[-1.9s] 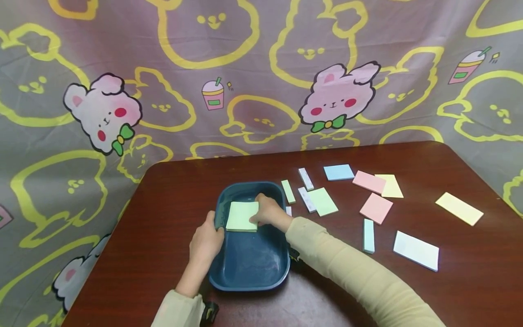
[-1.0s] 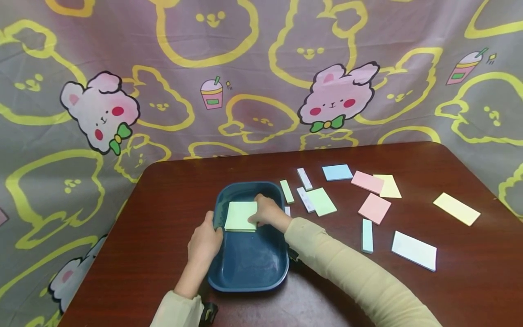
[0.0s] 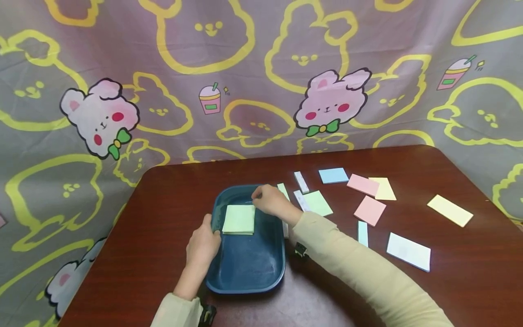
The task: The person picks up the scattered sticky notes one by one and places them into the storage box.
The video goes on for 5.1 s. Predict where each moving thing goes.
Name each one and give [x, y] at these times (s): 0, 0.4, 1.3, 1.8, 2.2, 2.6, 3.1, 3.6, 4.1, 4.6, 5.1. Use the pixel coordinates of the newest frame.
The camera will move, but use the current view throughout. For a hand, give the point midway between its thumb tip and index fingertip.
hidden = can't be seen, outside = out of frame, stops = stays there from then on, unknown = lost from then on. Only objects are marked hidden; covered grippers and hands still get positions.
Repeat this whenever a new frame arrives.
green rectangular sticky note pad: [318, 203] [318, 203] [318, 203] [318, 204] [318, 203] [317, 204] [317, 205] [318, 202] [304, 189] [281, 191] [263, 203]
right hand: [253, 200] [270, 184] [313, 194] [317, 197] [317, 198] [317, 198] [319, 196] [320, 190] [310, 180] [290, 181] [270, 193]

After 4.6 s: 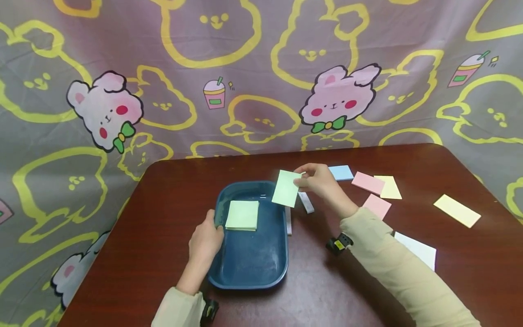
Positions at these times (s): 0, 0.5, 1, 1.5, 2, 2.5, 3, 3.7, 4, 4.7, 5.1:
green rectangular sticky note pad: [287, 189] [268, 201] [253, 221] [245, 237] [240, 248] [237, 248] stops
right hand: [294, 178] [275, 191] [257, 209] [249, 226] [246, 239] stops

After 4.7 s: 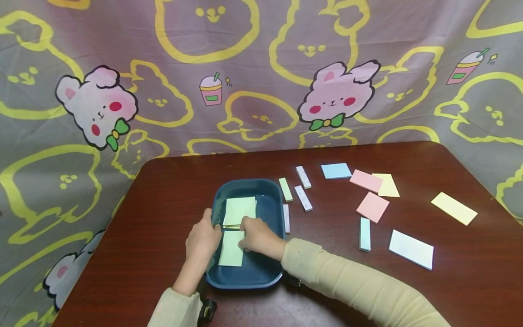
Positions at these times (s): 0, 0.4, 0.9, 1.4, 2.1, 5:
right hand: [240, 241] [241, 239] [242, 242] [241, 240] [280, 199] unknown

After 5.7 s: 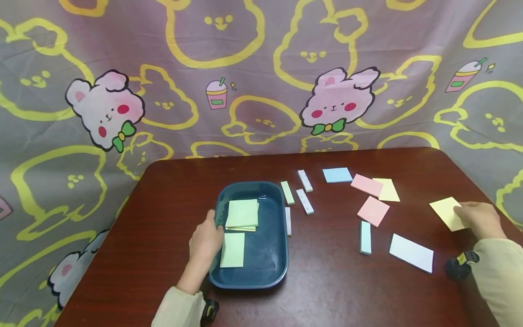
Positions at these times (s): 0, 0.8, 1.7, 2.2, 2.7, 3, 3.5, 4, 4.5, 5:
yellow rectangular sticky note pad: hidden [417, 189] [337, 191] [303, 206] [275, 216] [262, 228] [252, 235] [244, 242] [244, 244] [237, 251]

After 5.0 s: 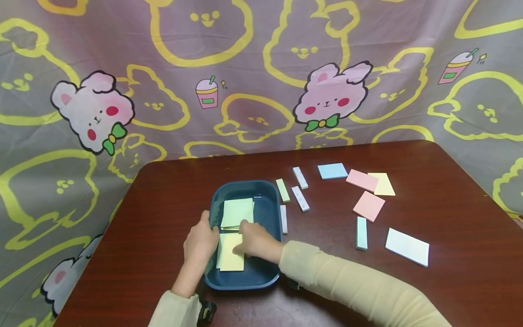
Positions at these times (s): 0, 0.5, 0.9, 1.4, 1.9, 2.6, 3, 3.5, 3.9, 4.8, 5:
right hand: [236, 246] [236, 243] [237, 241] [232, 246] [231, 261] [231, 252] [230, 253] [233, 247] [245, 216] [328, 167] [347, 170]

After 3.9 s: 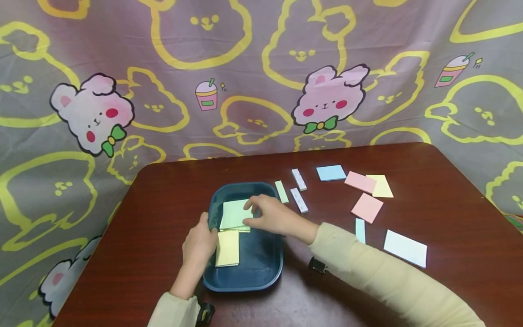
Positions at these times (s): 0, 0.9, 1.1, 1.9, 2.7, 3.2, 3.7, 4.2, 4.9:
pink rectangular sticky note pad: [360, 183] [360, 183] [360, 183] [357, 178] [357, 181] [357, 182] [357, 181] [351, 174] [315, 168]
right hand: [244, 217] [327, 168] [345, 172] [363, 182] [362, 184] [362, 183] [362, 176] [356, 167] [323, 164]

